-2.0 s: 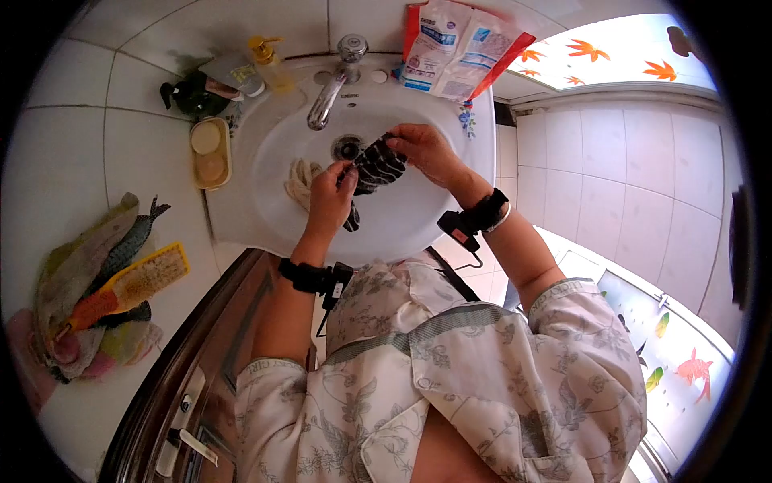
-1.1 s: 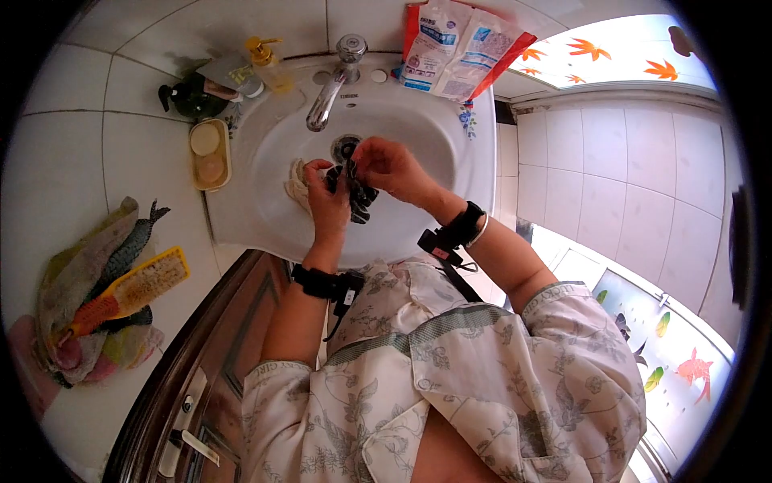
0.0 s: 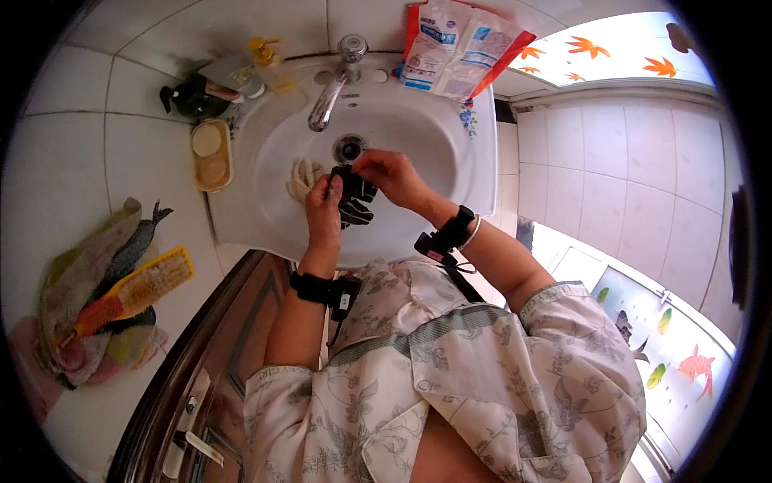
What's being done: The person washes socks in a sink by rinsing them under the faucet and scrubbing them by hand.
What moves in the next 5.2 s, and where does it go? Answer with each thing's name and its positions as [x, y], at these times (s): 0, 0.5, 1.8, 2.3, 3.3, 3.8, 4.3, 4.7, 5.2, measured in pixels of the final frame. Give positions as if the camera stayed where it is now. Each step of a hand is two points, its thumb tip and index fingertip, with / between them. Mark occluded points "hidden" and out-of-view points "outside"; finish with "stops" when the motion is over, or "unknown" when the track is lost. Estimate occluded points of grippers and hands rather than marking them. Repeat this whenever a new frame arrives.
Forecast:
black striped socks: [352, 192] [355, 192] hidden [370, 219] [355, 186] [350, 188] [359, 175] [366, 168] [366, 167]
left hand: [336, 175]/[344, 184] [351, 179]/[346, 184] [343, 167]/[358, 170] [342, 167]/[357, 179] [322, 166]/[336, 163] [332, 170]/[334, 168] [364, 188]/[353, 169] [363, 194]/[349, 170] [358, 195]/[357, 180]
right hand: [361, 180]/[361, 169] [367, 182]/[362, 176] [344, 169]/[351, 183] [350, 161]/[358, 177] [377, 140]/[370, 158] [362, 184]/[357, 170] [361, 158]/[363, 162] [378, 136]/[370, 143] [389, 128]/[384, 130]

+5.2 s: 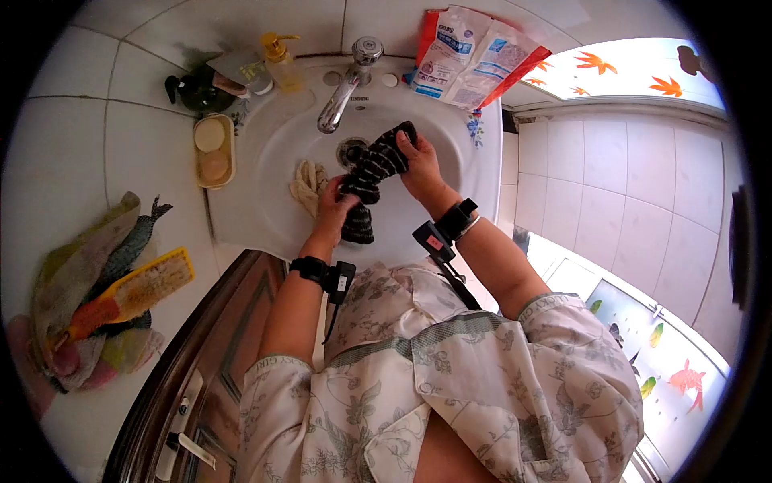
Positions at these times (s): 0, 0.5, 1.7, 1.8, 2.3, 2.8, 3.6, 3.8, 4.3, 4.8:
black striped socks: [372, 171] [372, 216] [350, 186] [363, 222] [364, 202] [362, 182] [366, 178] [368, 168] [361, 187] [357, 192]
left hand: [362, 200]/[361, 185] [347, 173]/[360, 168] [343, 174]/[352, 173] [341, 173]/[357, 173] [345, 171]/[355, 178] [342, 202]/[340, 181] [356, 207]/[360, 199] [337, 186]/[340, 179] [347, 176]/[354, 175] [339, 174]/[353, 173]
right hand: [398, 134]/[393, 136] [349, 165]/[357, 166] [339, 169]/[344, 172] [341, 167]/[343, 172] [362, 152]/[360, 158] [387, 157]/[383, 160] [390, 153]/[382, 145] [391, 162]/[384, 155] [355, 165]/[357, 161] [343, 178]/[350, 181]

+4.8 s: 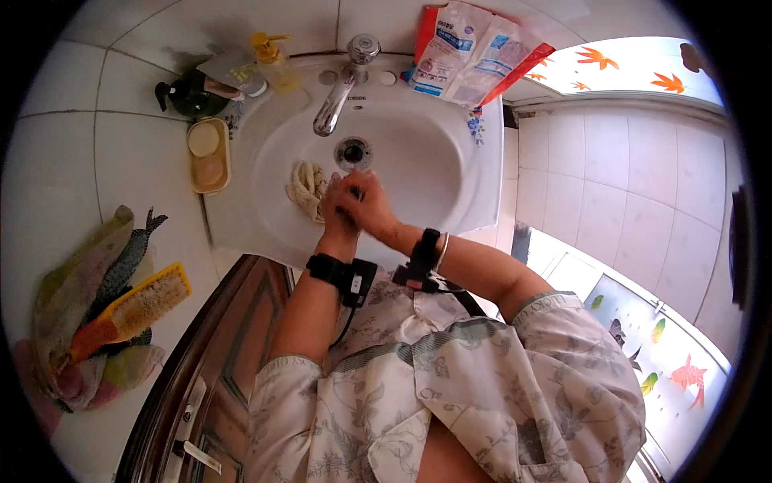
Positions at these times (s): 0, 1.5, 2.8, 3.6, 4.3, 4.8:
black striped socks: [356, 194] [355, 190] [381, 189] [370, 194] [371, 189] [360, 169]
left hand: [338, 176]/[352, 175] [329, 200]/[329, 193] [360, 165]/[372, 159] [357, 167]/[366, 165] [362, 188]/[357, 176] [336, 161]/[345, 160]
right hand: [341, 181]/[349, 183] [375, 169]/[369, 170] [367, 158]/[372, 159] [359, 153]/[364, 156] [385, 157]/[373, 167] [378, 140]/[377, 148]

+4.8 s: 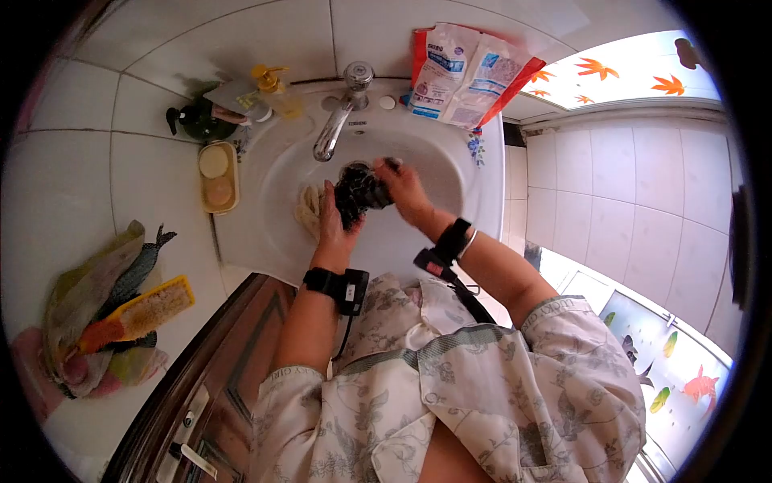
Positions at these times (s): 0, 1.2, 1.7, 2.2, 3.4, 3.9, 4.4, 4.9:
black striped socks: [361, 192] [360, 197] [378, 197] [373, 200] [369, 212] [366, 218] [358, 220] [364, 197]
left hand: [338, 185]/[347, 184] [350, 190]/[363, 188] [365, 215]/[358, 196] [365, 225]/[357, 207] [347, 190]/[361, 186] [347, 194]/[364, 193] [342, 196]/[360, 194] [349, 191]/[368, 189]
right hand: [376, 164]/[377, 172] [348, 193]/[357, 193] [398, 152]/[377, 171] [388, 168]/[378, 175] [351, 187]/[359, 184] [354, 190]/[357, 189] [350, 202]/[354, 199] [347, 194]/[352, 195]

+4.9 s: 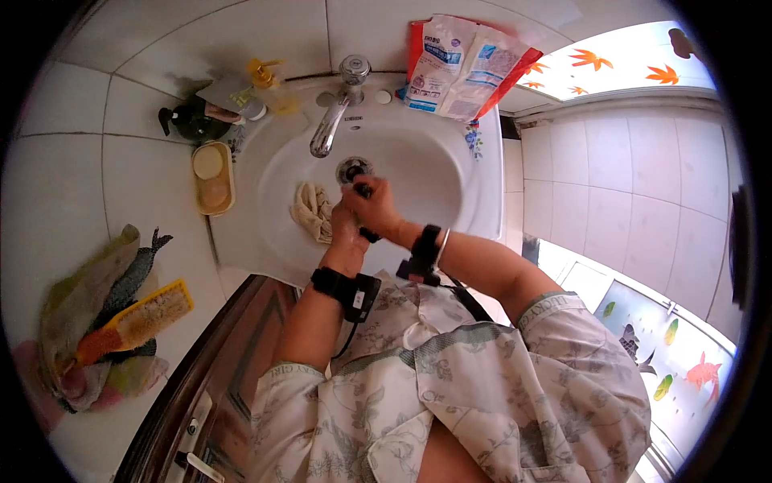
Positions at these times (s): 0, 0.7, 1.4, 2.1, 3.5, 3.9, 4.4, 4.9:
black striped socks: [363, 193] [358, 225] [372, 195] [359, 196] [370, 230] [366, 218] [356, 198] [359, 184]
left hand: [347, 188]/[366, 185] [345, 190]/[360, 186] [369, 233]/[353, 209] [360, 200]/[349, 188] [347, 192]/[361, 194] [348, 186]/[362, 191] [360, 224]/[344, 191] [331, 186]/[337, 185]
right hand: [346, 190]/[350, 191] [345, 183]/[349, 184] [377, 177]/[370, 162] [380, 187]/[374, 182] [344, 184]/[351, 192] [354, 175]/[355, 181] [379, 171]/[373, 168] [383, 170]/[382, 161]

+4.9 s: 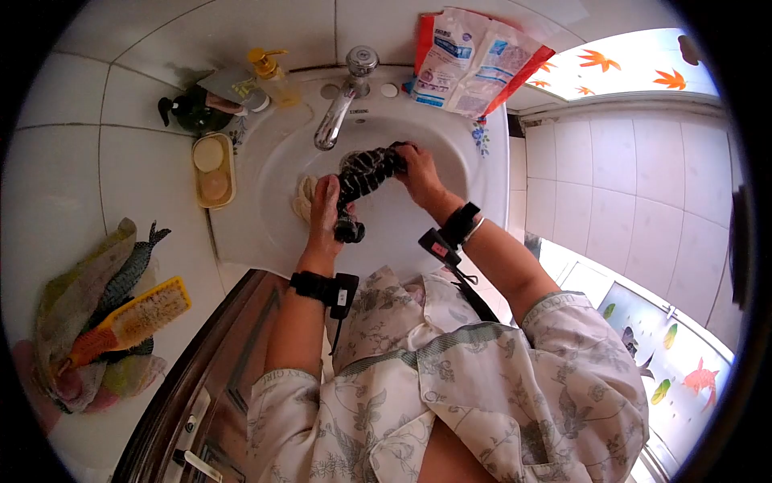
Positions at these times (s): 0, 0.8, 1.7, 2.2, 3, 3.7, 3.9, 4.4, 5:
black striped socks: [363, 179] [361, 220] [353, 224] [345, 219] [334, 207] [358, 169] [357, 164] [328, 164] [335, 193]
left hand: [335, 180]/[340, 180] [350, 184]/[362, 184] [335, 208]/[340, 219] [325, 205]/[332, 215] [316, 189]/[323, 200] [349, 122]/[343, 138] [346, 151]/[348, 149] [292, 170]/[295, 159] [319, 166]/[332, 161]
right hand: [388, 165]/[387, 156] [346, 183]/[352, 189] [354, 72]/[383, 58] [360, 95]/[365, 80] [340, 182]/[322, 163] [383, 169]/[372, 152] [372, 161]/[365, 146] [353, 166]/[360, 159] [319, 184]/[326, 176]

